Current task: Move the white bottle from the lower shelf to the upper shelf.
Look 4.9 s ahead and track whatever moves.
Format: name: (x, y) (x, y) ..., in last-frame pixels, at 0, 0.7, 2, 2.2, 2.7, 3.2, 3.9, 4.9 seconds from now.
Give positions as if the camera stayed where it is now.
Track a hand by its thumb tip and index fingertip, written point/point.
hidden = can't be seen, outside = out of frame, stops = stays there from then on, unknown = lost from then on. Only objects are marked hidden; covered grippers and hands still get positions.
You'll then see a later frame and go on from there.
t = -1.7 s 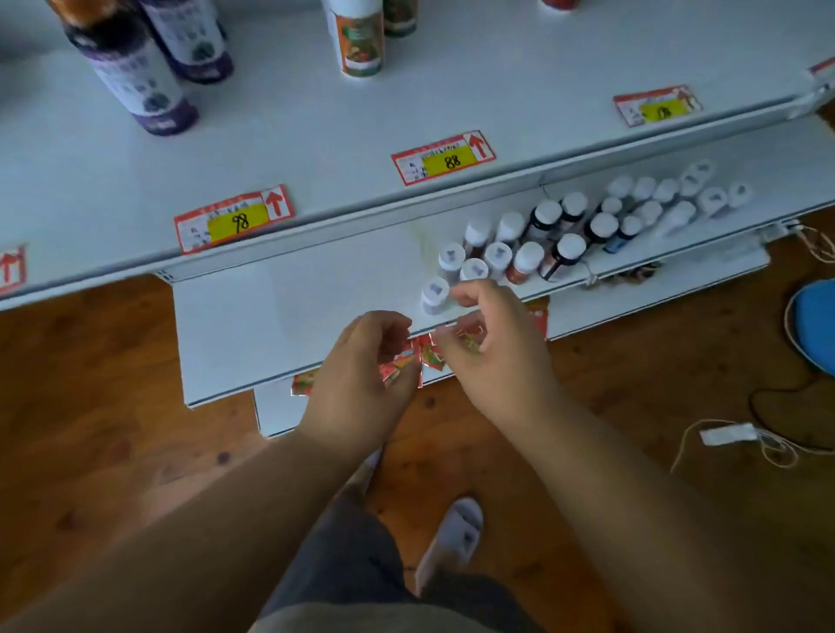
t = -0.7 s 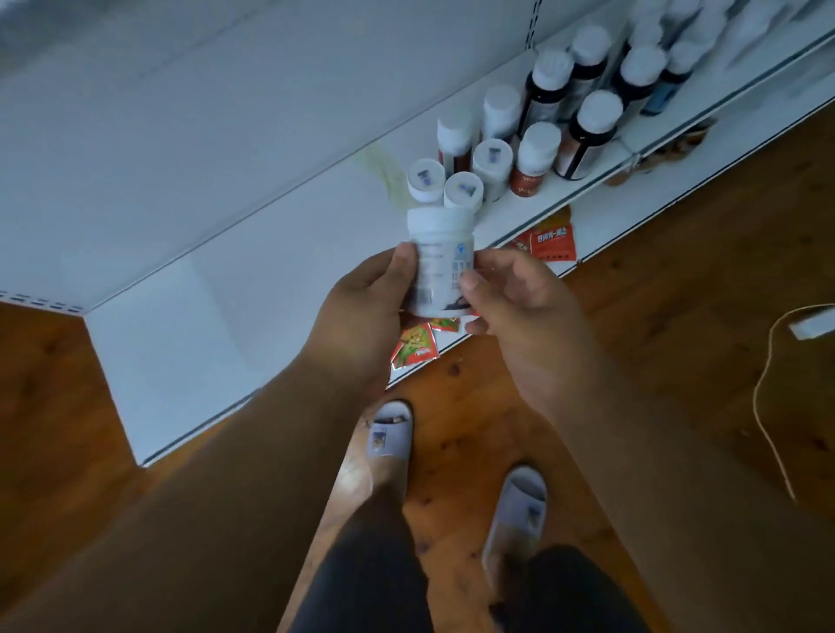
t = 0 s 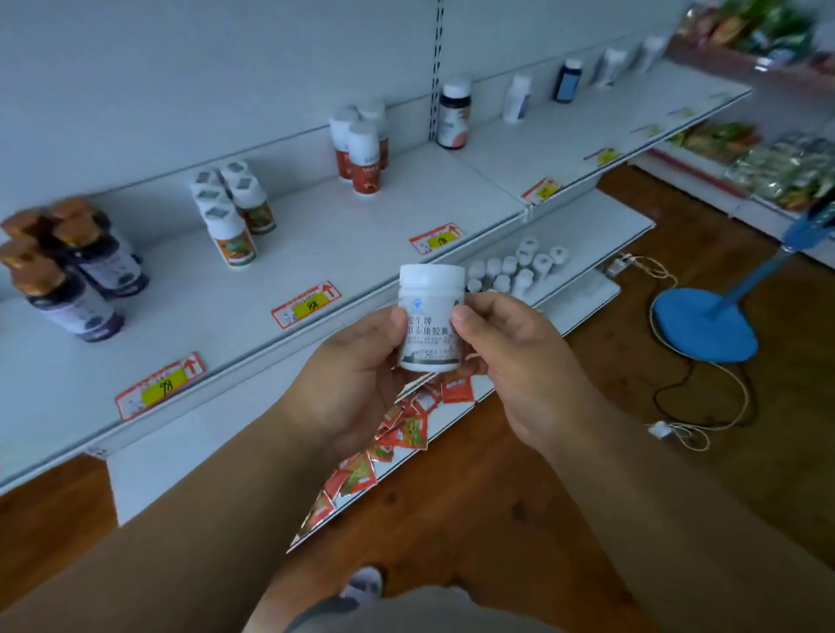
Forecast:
white bottle: (431, 317) (680, 180) (762, 39) (746, 36) (694, 39) (676, 36) hidden hidden
left hand: (403, 316)/(439, 315) (661, 198)/(661, 178) (747, 55)/(745, 43) (738, 50)/(731, 39) (689, 56)/(675, 49) (679, 58)/(663, 52) (696, 41)/(682, 26) (597, 272)/(566, 267)
right hand: (452, 308)/(444, 309) (692, 165)/(695, 149) (755, 44)/(758, 34) (736, 45)/(738, 32) (684, 50)/(684, 37) (671, 49)/(667, 34) (691, 32)/(697, 6) (581, 253)/(559, 246)

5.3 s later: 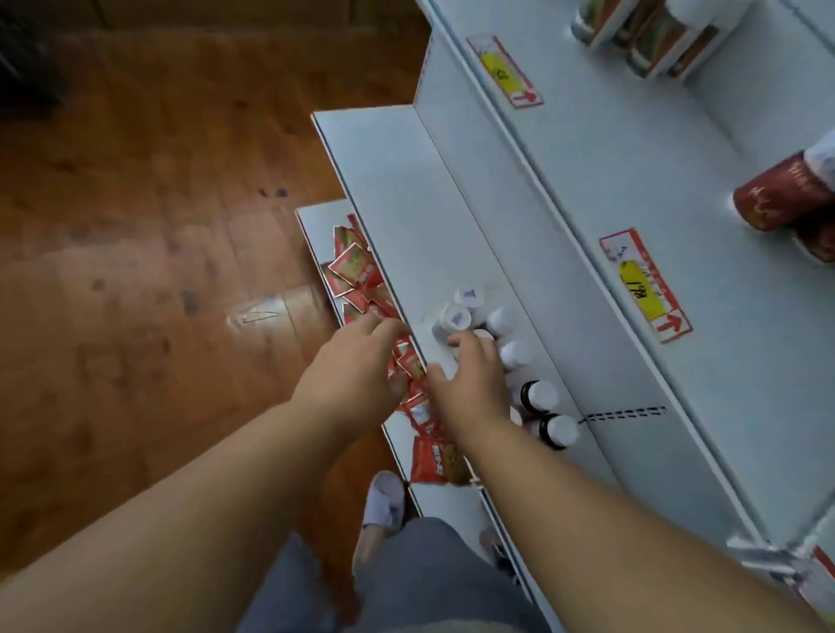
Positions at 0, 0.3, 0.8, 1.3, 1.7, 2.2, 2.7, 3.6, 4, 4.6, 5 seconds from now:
white bottle: (451, 322) (445, 317) (412, 313) (248, 241) (418, 109) hidden hidden hidden outside outside outside
left hand: (403, 366)/(408, 318) (407, 339)/(413, 309) (377, 302)/(388, 295) (227, 221)/(262, 235) (329, 82)/(389, 83) unknown
right hand: (433, 358)/(448, 337) (438, 319)/(452, 312) (418, 306)/(427, 301) (282, 227)/(286, 212) (473, 51)/(523, 7) unknown

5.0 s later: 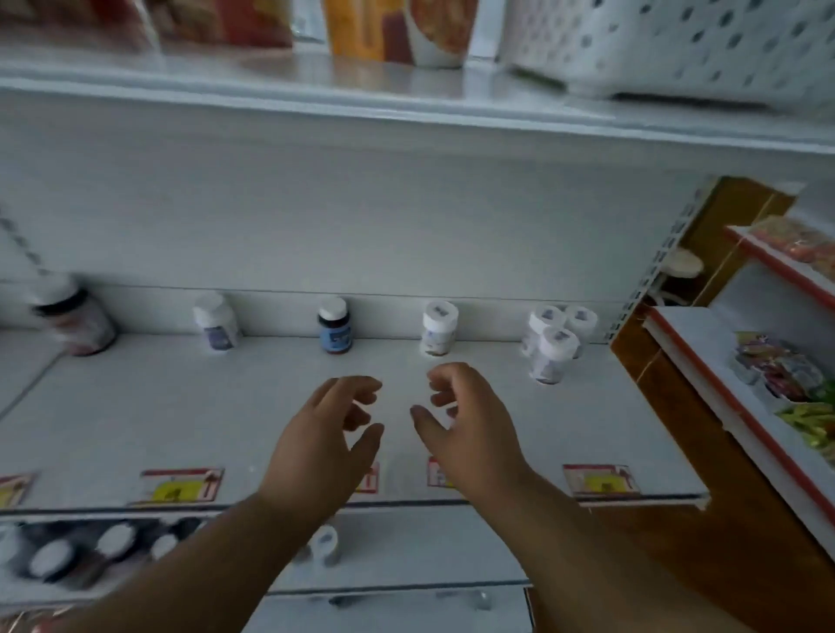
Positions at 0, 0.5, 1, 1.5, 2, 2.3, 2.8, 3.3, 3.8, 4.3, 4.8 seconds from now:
white bottle: outside outside outside outside outside outside outside outside outside (209, 490) (518, 412)
left hand: (382, 431)/(383, 390) outside outside outside outside outside outside outside outside (144, 545)/(187, 471) (513, 447)/(512, 364)
right hand: (409, 408)/(424, 374) outside outside outside outside outside outside outside outside (211, 486)/(259, 454) (531, 416)/(542, 389)

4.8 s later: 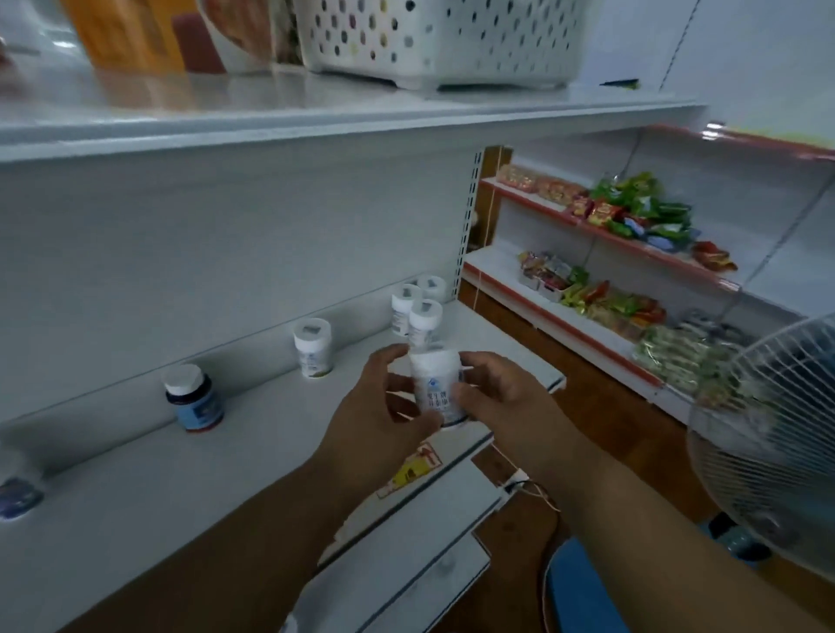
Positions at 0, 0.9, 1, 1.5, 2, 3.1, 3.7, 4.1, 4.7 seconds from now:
white bottle: (438, 385) (458, 318) (452, 317) stops
left hand: (449, 416)/(416, 346) (449, 342)/(435, 307) (449, 342)/(436, 307) (451, 347)/(435, 307) (370, 442)/(351, 389) unknown
right hand: (451, 382)/(448, 356) (462, 325)/(461, 301) (456, 325)/(457, 303) (457, 332)/(467, 303) (380, 408)/(388, 362) unknown

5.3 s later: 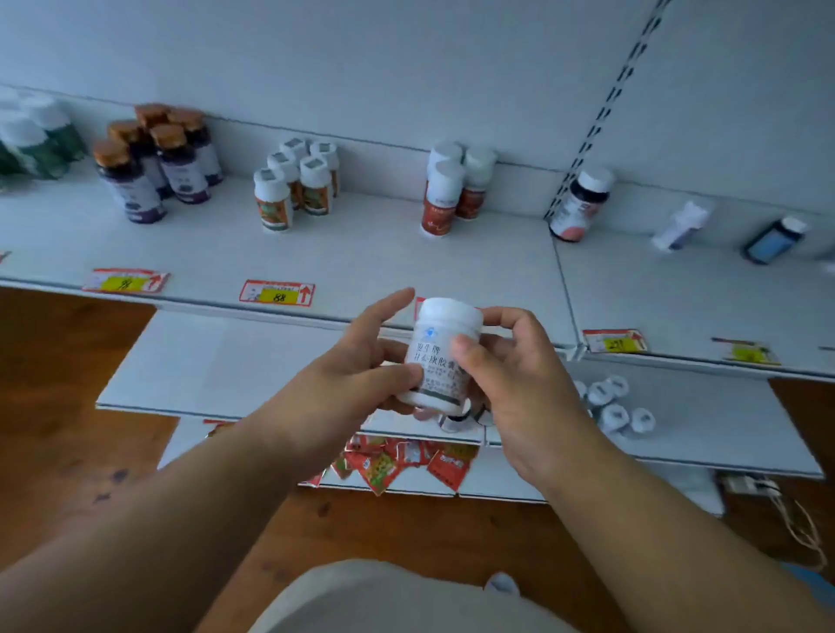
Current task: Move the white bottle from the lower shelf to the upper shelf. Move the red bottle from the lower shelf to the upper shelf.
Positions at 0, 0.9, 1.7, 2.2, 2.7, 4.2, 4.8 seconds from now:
white bottle: (440, 355) outside outside outside outside hidden hidden
red bottle with white cap: (433, 401) (433, 401) (433, 401) (433, 401) (433, 401) (433, 401) (416, 406)
left hand: (419, 370)/(420, 295) outside outside outside outside (433, 435)/(416, 409) (418, 422)/(397, 404)
right hand: (450, 337)/(469, 316) outside outside outside outside (450, 418)/(444, 396) (416, 406)/(405, 387)

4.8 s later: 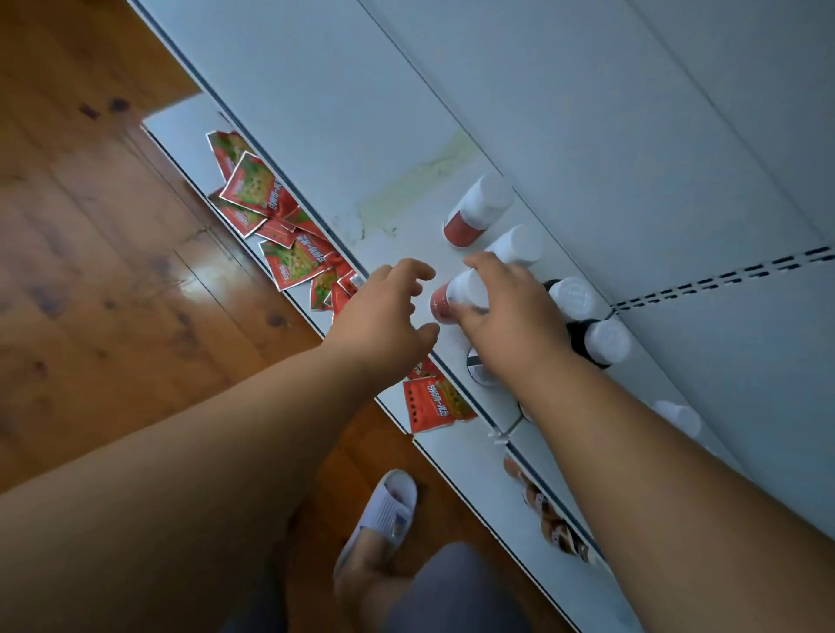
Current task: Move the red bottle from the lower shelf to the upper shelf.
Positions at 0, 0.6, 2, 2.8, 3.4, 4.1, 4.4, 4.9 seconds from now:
red bottle with white cap: (476, 211) (476, 211) (476, 211) (476, 211) (476, 211) (476, 211) (481, 214) (276, 108)

